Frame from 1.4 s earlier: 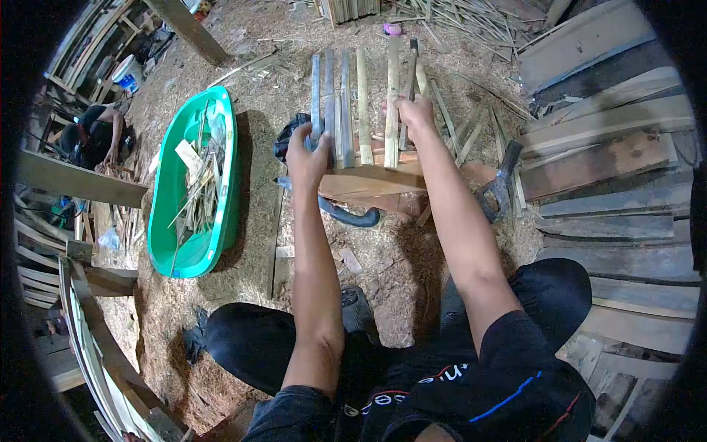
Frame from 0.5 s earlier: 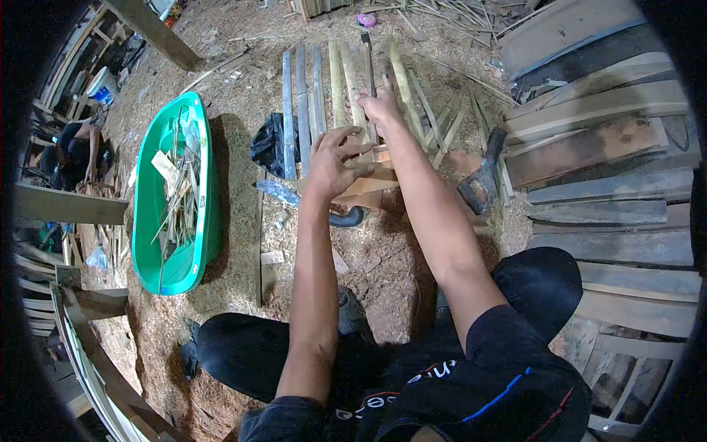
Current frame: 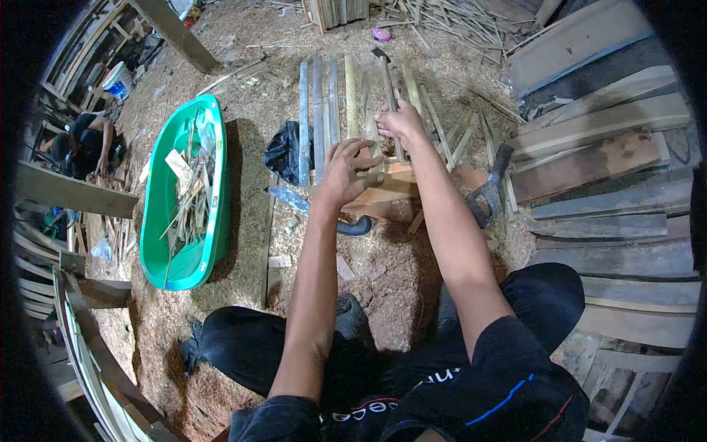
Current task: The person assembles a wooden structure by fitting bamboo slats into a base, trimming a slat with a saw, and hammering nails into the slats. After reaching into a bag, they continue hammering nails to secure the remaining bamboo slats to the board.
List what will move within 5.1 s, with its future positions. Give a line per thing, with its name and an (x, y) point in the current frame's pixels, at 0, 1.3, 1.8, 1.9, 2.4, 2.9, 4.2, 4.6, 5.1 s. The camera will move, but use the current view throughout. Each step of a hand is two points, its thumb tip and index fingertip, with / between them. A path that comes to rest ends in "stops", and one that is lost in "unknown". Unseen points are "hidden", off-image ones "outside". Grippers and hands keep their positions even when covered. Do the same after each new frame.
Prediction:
hammer with wooden handle: (391, 96) (393, 99) (391, 99) (391, 99) (392, 99) (393, 99) (392, 98) (407, 88) (423, 99)
pale bamboo slat: (373, 110) (371, 113) (369, 112) (369, 112) (370, 112) (370, 113) (370, 112) (384, 102) (402, 116)
left hand: (381, 181)/(381, 160) (383, 182)/(382, 159) (382, 182)/(381, 161) (382, 182)/(381, 161) (382, 182)/(381, 161) (380, 183)/(381, 160) (382, 180)/(381, 160) (351, 149)/(330, 126) (302, 146)/(313, 151)
right hand: (377, 117)/(383, 108) (377, 122)/(387, 107) (375, 120)/(383, 109) (375, 121)/(382, 110) (376, 121)/(384, 111) (377, 121)/(385, 110) (377, 120)/(383, 109) (388, 108)/(394, 96) (405, 119)/(408, 108)

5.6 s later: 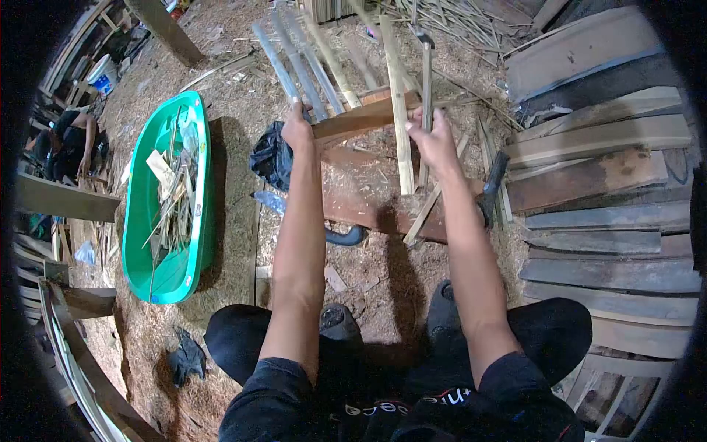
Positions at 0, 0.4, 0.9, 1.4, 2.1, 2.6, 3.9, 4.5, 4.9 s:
hammer with wooden handle: (426, 99) (422, 159) (399, 167) (381, 181) (384, 176) (384, 176) (389, 186) (387, 163) (381, 164)
pale bamboo slat: (400, 107) (402, 158) (394, 165) stops
left hand: (297, 98)/(309, 106) (308, 95)/(319, 104) (342, 197)/(342, 196) (297, 191)/(290, 183) (282, 176)/(276, 163) (283, 179)/(277, 157) (352, 177)/(352, 173) (364, 187)/(361, 185) (363, 191)/(361, 185)
right hand: (408, 125)/(414, 115) (404, 174)/(411, 168) (392, 188)/(403, 180) (355, 178)/(357, 167) (293, 163)/(291, 150) (290, 156)/(290, 149) (385, 191)/(397, 184) (377, 183)/(380, 180) (374, 186)/(378, 183)

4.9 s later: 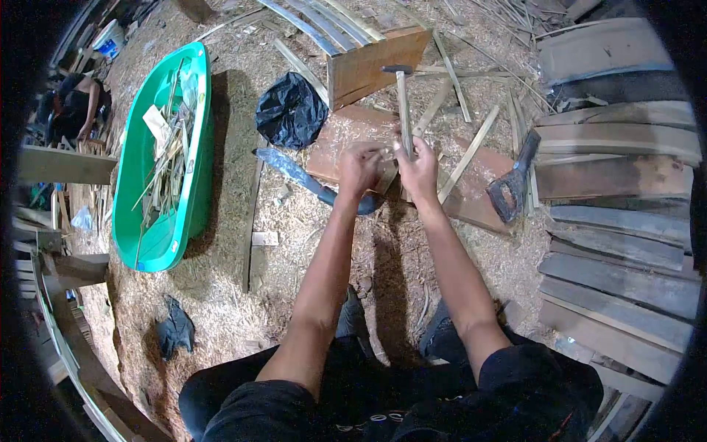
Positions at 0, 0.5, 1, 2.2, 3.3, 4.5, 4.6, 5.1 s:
hammer with wooden handle: (405, 124) (371, 147) (372, 152) (369, 153) (375, 149) (385, 136) (394, 128) (427, 129)
left hand: (382, 153)/(380, 146) (354, 142)/(349, 139) (353, 144)/(349, 139) (354, 144)/(350, 141) (355, 145)/(349, 141) (353, 145)/(349, 140) (358, 144)/(353, 141) (387, 144)/(390, 146)
right hand: (396, 147)/(400, 145) (382, 179)/(380, 182) (385, 188)/(382, 182) (384, 188)/(382, 181) (388, 185)/(388, 178) (383, 180)/(392, 184) (389, 169)/(399, 171) (396, 150)/(406, 149)

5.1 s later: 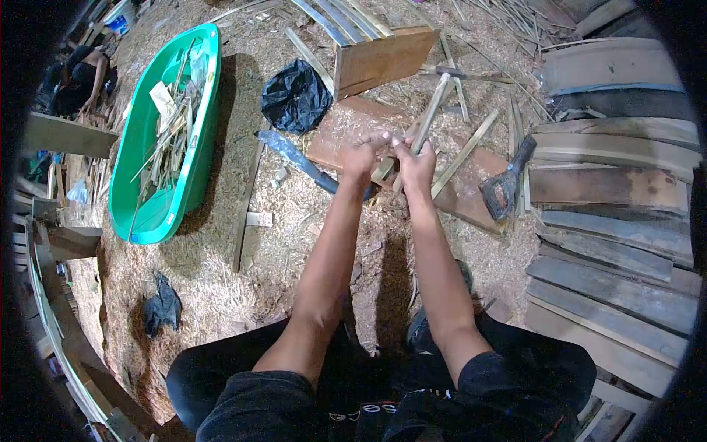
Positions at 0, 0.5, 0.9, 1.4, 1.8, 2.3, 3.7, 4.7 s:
hammer with wooden handle: (426, 124) (458, 137) (448, 140) (410, 140) (408, 140) (395, 139) (424, 136) (410, 137)
pale bamboo slat: (411, 133) (422, 123) (425, 114) (421, 118) (420, 117) (422, 112) (413, 116) (402, 134)
left hand: (387, 135)/(389, 137) (395, 165)/(387, 155) (401, 156)/(397, 149) (397, 175)/(400, 157) (397, 176)/(401, 158) (399, 174)/(398, 167) (391, 166)/(389, 158) (392, 165)/(388, 161)
right hand: (395, 141)/(405, 141) (430, 147)/(436, 148) (424, 153)/(430, 152) (407, 167)/(412, 166) (409, 167)/(413, 166) (404, 168)/(409, 163) (405, 154)/(411, 152) (393, 158)/(400, 158)

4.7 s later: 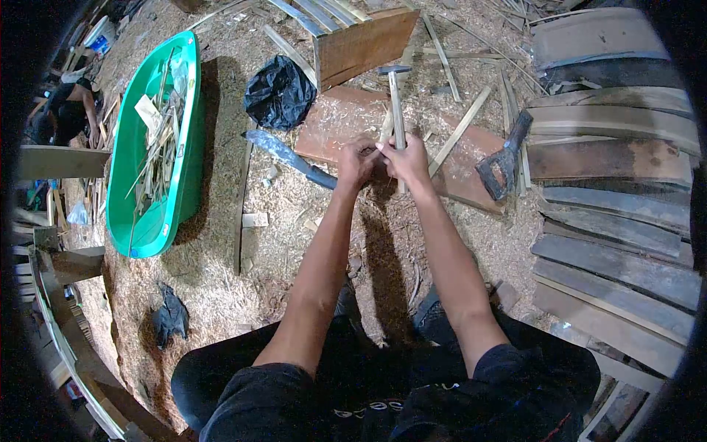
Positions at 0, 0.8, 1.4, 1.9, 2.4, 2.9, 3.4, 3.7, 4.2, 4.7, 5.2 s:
hammer with wooden handle: (398, 122) (407, 125) (413, 123) (411, 131) (395, 148) (398, 146) (395, 150) (398, 145) (398, 144) (399, 145) (422, 142)
pale bamboo slat: (388, 119) (394, 105) (398, 92) (402, 81) stops
left hand: (382, 152)/(378, 148) (380, 153)/(378, 148) (380, 153)/(380, 143) (390, 128)/(386, 125) (388, 128)/(385, 124) (390, 128)/(386, 126) (388, 127)/(385, 124) (389, 128)/(385, 124) (388, 129)/(385, 125) (387, 127)/(385, 126) (392, 134)/(387, 125)
right hand: (382, 145)/(390, 144) (395, 152)/(398, 160) (397, 147)/(398, 150) (408, 158)/(406, 163) (391, 184)/(392, 185) (394, 184)/(395, 186) (397, 184)/(394, 190) (395, 185)/(393, 191) (397, 187)/(394, 191) (396, 187)/(395, 193) (415, 174)/(409, 176)

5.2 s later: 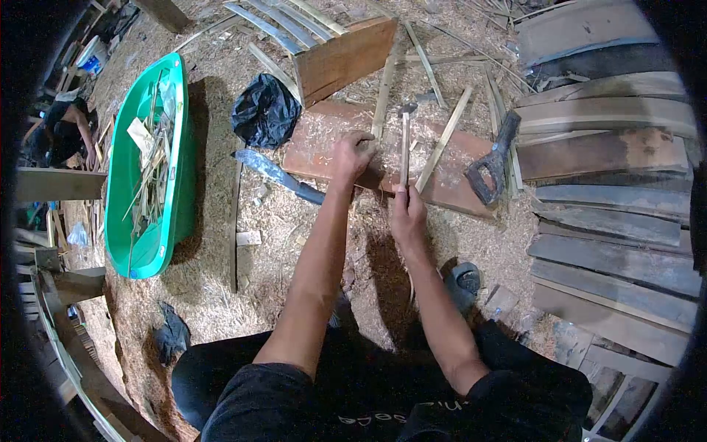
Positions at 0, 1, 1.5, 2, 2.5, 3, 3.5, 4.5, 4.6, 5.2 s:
hammer with wooden handle: (405, 152) (389, 159) (384, 161) (387, 158) (387, 155) (387, 155) (385, 158) (382, 157) (383, 161) (386, 153)
right hand: (400, 186)/(395, 188) (389, 193)/(387, 196) (388, 193)/(387, 195) (388, 192)/(389, 199) (389, 189)/(388, 195) (388, 193)/(387, 196) (389, 194)/(389, 196) (383, 199)/(382, 200) (383, 196)/(381, 198) (384, 192)/(382, 197)

